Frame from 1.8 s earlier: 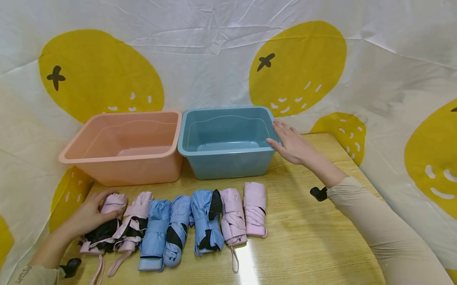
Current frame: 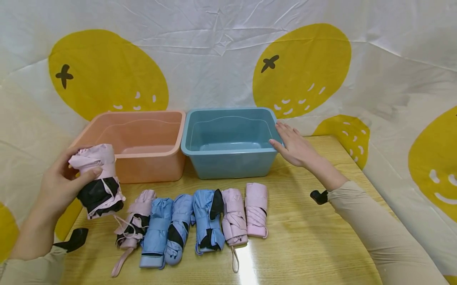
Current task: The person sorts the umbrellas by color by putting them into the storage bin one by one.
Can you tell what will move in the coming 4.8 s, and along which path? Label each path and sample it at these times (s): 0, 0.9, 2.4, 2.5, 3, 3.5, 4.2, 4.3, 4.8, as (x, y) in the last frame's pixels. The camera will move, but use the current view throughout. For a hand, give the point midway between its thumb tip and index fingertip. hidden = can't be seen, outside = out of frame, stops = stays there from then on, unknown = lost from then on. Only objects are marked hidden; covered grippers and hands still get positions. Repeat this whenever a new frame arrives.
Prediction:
pink and black folded umbrella: (99, 181) (131, 118) (169, 146) stops
left hand: (89, 159) (118, 100) (170, 139) (171, 139) (169, 133) (154, 127) (132, 168) (133, 175) (141, 200)

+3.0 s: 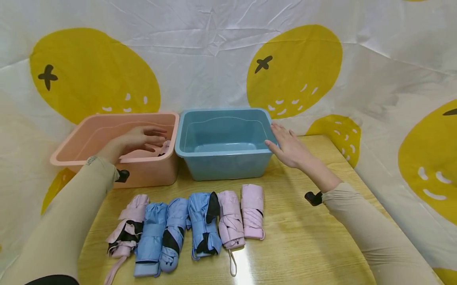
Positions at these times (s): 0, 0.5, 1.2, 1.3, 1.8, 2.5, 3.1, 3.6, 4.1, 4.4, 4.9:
pink and black folded umbrella: (129, 226) (129, 226) (129, 226) (129, 226) (129, 226) (128, 226) (128, 225) (120, 220) (115, 205) (121, 188) (127, 148)
left hand: (162, 135) (146, 130) (124, 173) (124, 180) (134, 205) (141, 206) (138, 205) (125, 198) (111, 183) (114, 167) (119, 127)

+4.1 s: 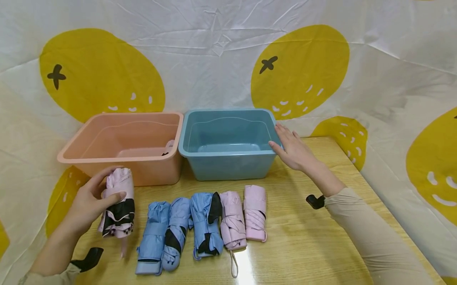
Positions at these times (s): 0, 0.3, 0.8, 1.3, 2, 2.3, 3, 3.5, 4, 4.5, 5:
pink and black folded umbrella: (119, 203) (125, 186) (131, 147) (138, 123) (161, 141) (160, 142) (154, 145) (153, 150) stops
left hand: (116, 181) (119, 165) (124, 127) (134, 103) (160, 128) (161, 131) (154, 135) (155, 139) (155, 132) (148, 132) (141, 161)

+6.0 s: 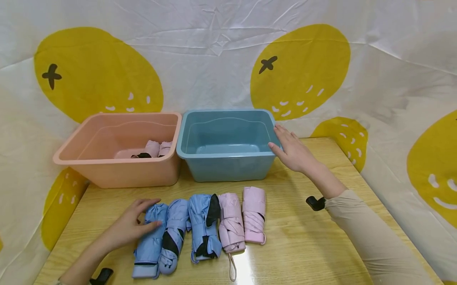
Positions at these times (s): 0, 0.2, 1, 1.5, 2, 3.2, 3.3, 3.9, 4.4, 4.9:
blue folded umbrella with square handle: (151, 239) (151, 239) (149, 239) (148, 235) (154, 222) (183, 144) (186, 133) (205, 122) (213, 135) (217, 144)
left hand: (158, 212) (161, 214) (159, 215) (155, 209) (158, 196) (178, 118) (182, 107) (200, 100) (214, 120) (219, 135)

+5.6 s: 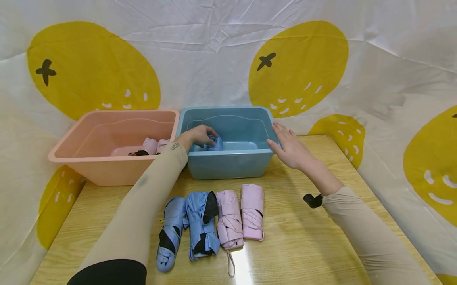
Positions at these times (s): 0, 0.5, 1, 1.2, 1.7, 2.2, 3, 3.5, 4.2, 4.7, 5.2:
blue and black folded umbrella with round handle: (171, 234) (171, 234) (171, 234) (171, 234) (171, 234) (171, 234) (170, 234) (167, 233) (163, 218) (167, 195) (183, 155)
left hand: (215, 141) (218, 131) (209, 121) (202, 125) (182, 167) (174, 200) (179, 210) (173, 207) (162, 193) (162, 169) (173, 131)

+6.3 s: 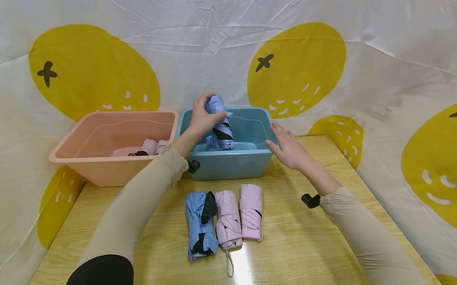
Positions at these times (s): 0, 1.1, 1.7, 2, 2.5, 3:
blue and black folded umbrella with round handle: (221, 123) (226, 141) (227, 142) (231, 144) stops
left hand: (219, 102) (227, 135) (227, 137) (228, 136) (231, 121) (213, 114)

